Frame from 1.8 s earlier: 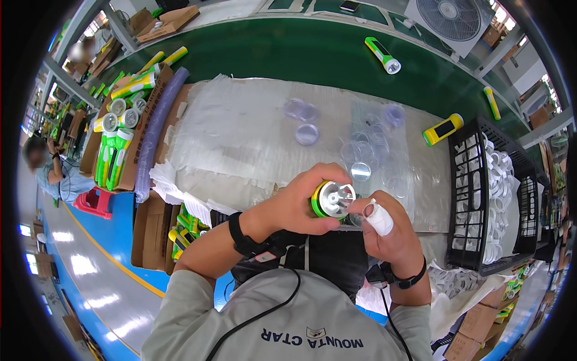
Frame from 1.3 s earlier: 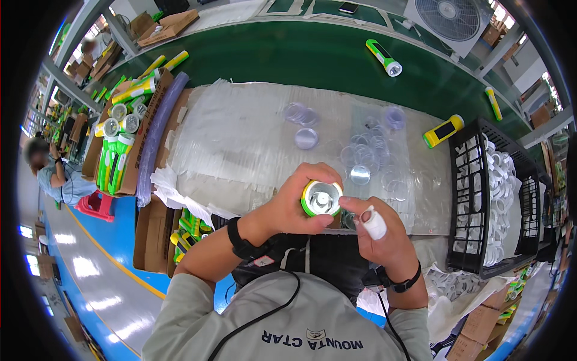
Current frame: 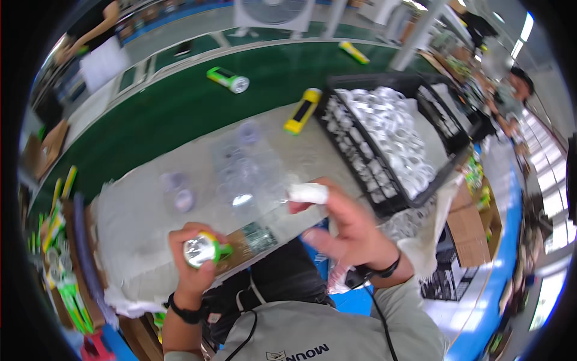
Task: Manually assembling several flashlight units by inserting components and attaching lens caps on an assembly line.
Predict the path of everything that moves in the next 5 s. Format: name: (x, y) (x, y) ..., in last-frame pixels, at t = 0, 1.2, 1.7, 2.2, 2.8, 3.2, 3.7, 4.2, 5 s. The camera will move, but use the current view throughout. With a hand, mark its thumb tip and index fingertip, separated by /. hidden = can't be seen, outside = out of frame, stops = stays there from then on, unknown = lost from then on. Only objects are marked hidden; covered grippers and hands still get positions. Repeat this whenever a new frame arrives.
green and yellow flashlight: (206, 250) (211, 246) (210, 244) (210, 243) (215, 248) (216, 245) (217, 242) (219, 236) (216, 237)
white plastic ring cap: hidden hidden hidden (315, 176) (210, 246) (213, 239) (214, 242) (217, 233) (210, 230)
clear plastic lens: (200, 249) (210, 244) (210, 243) (210, 241) (217, 242) hidden hidden hidden hidden
left hand: (214, 264)/(196, 232) (228, 259)/(205, 228) (224, 255)/(205, 222) (228, 259)/(201, 214) (244, 260)/(182, 211) (227, 258)/(224, 234) (227, 252)/(223, 228) stops
right hand: (307, 229)/(294, 182) (413, 110)/(413, 103) (311, 185)/(305, 170) (312, 188)/(313, 159) (230, 263)/(183, 230) (228, 254)/(188, 215) (231, 249)/(187, 220) (233, 251)/(191, 206) (222, 252)/(183, 197)

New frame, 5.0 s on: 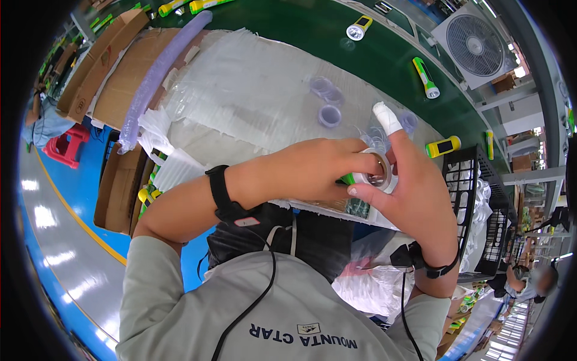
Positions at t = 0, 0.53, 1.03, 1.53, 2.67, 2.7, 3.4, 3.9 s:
green and yellow flashlight: (355, 176) (353, 179) (361, 179) (361, 180) (359, 181) (359, 181) (361, 189) (356, 186)
white plastic ring cap: (374, 171) (381, 170) (381, 173) (379, 173) (378, 175) (376, 177) (377, 188) (371, 186)
left hand: (349, 199)/(372, 176) (352, 200)/(376, 179) (356, 195)/(377, 179) (358, 196)/(375, 180) (355, 195)/(374, 179) (355, 195)/(375, 180) (355, 200)/(380, 186) (351, 198)/(377, 184)
right hand: (364, 195)/(375, 123) (377, 196)/(382, 136) (373, 202)/(382, 133) (374, 199)/(377, 135) (377, 195)/(374, 132) (374, 199)/(371, 136) (372, 204)/(373, 150) (356, 195)/(353, 136)

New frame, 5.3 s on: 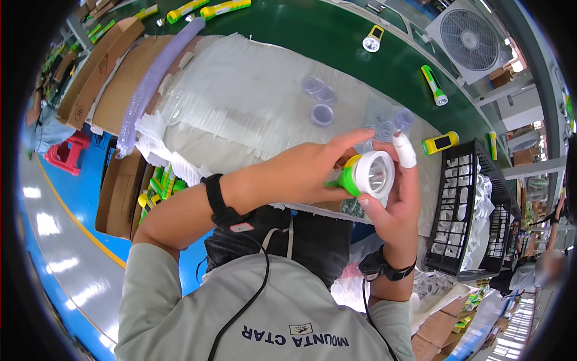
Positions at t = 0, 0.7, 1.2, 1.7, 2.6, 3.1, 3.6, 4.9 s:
green and yellow flashlight: (354, 176) (349, 185) (348, 184) (347, 186) (349, 178) (348, 180) (345, 188) (356, 186)
white plastic ring cap: (375, 175) (378, 219) (365, 240) (384, 235) (408, 201) (360, 180) (363, 182) (383, 180)
clear plastic lens: (378, 175) (357, 184) (353, 184) (350, 186) (352, 178) (357, 179) hidden hidden
left hand: (346, 200)/(367, 137) (349, 212)/(368, 162) (349, 205)/(360, 162) (347, 212)/(362, 167) (345, 205)/(359, 152) (342, 206)/(360, 146) (346, 201)/(368, 181) (357, 202)/(375, 189)
right hand: (357, 197)/(392, 135) (351, 237)/(393, 196) (344, 253)/(369, 213) (356, 257)/(382, 206) (386, 228)/(441, 154) (352, 207)/(379, 131) (353, 204)/(370, 156) (375, 195)/(384, 146)

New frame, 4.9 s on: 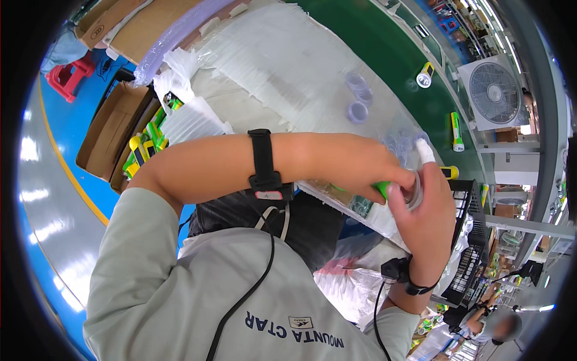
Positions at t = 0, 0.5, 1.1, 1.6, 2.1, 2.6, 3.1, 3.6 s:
green and yellow flashlight: (384, 189) (386, 188) (380, 173) (361, 176) (365, 173) (365, 185) (373, 177) (378, 185)
white plastic ring cap: (408, 190) (402, 189) (406, 175) (389, 182) (387, 179) (393, 190) (400, 183) (403, 190)
left hand: (381, 203)/(400, 196) (380, 202)/(400, 194) (375, 193)/(401, 183) (356, 193)/(381, 182) (354, 195)/(382, 181) (359, 204)/(386, 191) (364, 194)/(393, 179) (371, 200)/(398, 189)
right hand: (397, 201)/(418, 161) (393, 201)/(417, 149) (378, 177)/(408, 139) (364, 189)/(393, 143) (375, 188)/(385, 143) (393, 203)/(396, 144) (386, 193)/(414, 139) (375, 202)/(415, 149)

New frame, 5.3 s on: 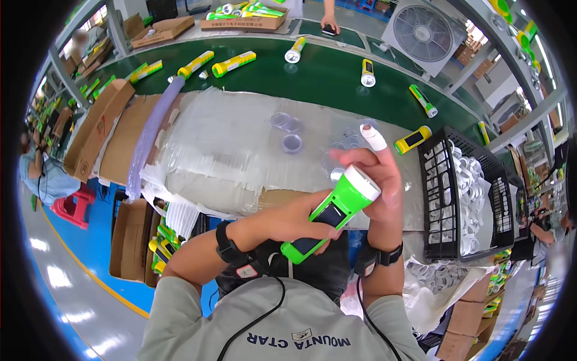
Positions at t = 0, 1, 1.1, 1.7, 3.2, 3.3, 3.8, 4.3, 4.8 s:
green and yellow flashlight: (330, 215) (338, 205) (340, 204) (334, 233) (385, 95) stops
white plastic ring cap: (362, 181) (356, 185) (360, 184) (360, 214) (383, 79) stops
yellow flashlight with green trim: (234, 63) (234, 63) (234, 63) (234, 63) (238, 69) (231, 72) (226, 80) (243, 184) (238, 197)
silver reflector cup: (204, 75) (204, 75) (204, 75) (204, 75) hidden hidden hidden (209, 206) (201, 210)
left hand: (337, 235)/(345, 211) (333, 238)/(329, 200) (330, 238)/(327, 198) (316, 256)/(314, 224) (222, 85)/(222, 71) (214, 89)/(217, 72) (211, 108)/(212, 82) (206, 208)/(210, 183) (217, 212)/(209, 189)
right hand: (394, 187)/(359, 131) (373, 170)/(366, 136) (378, 169)/(369, 136) (345, 209)/(346, 177) (377, 219)/(383, 207) (375, 216)/(379, 205) (363, 209)/(378, 189) (251, 197)/(255, 171) (248, 207)/(250, 185)

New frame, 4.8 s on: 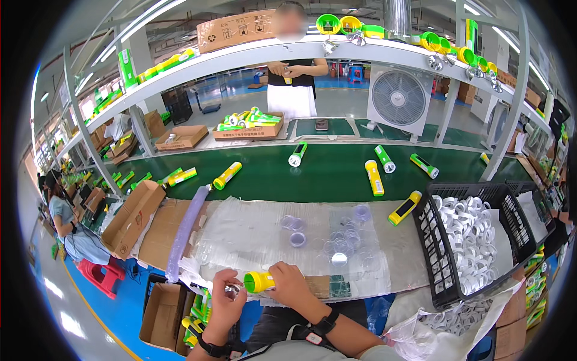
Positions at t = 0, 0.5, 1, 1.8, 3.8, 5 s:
yellow flashlight with green trim: (261, 282) (282, 278) (309, 271) (285, 262) (282, 264) (271, 255)
clear plastic lens: hidden hidden (364, 258) (305, 275) (287, 267) (288, 266)
silver reflector cup: (232, 291) (253, 279) (280, 263) (294, 273) (286, 266) (285, 263)
left hand: (244, 292)/(237, 275) (280, 278)/(280, 266) (286, 270)/(286, 256) (306, 294)/(301, 262) (295, 279)/(290, 258) (298, 282)/(283, 258)
right hand: (269, 289)/(270, 272) (261, 285)/(267, 267) (363, 265)/(370, 253) (308, 275)/(309, 235) (483, 221)/(487, 201) (368, 281)/(367, 250)

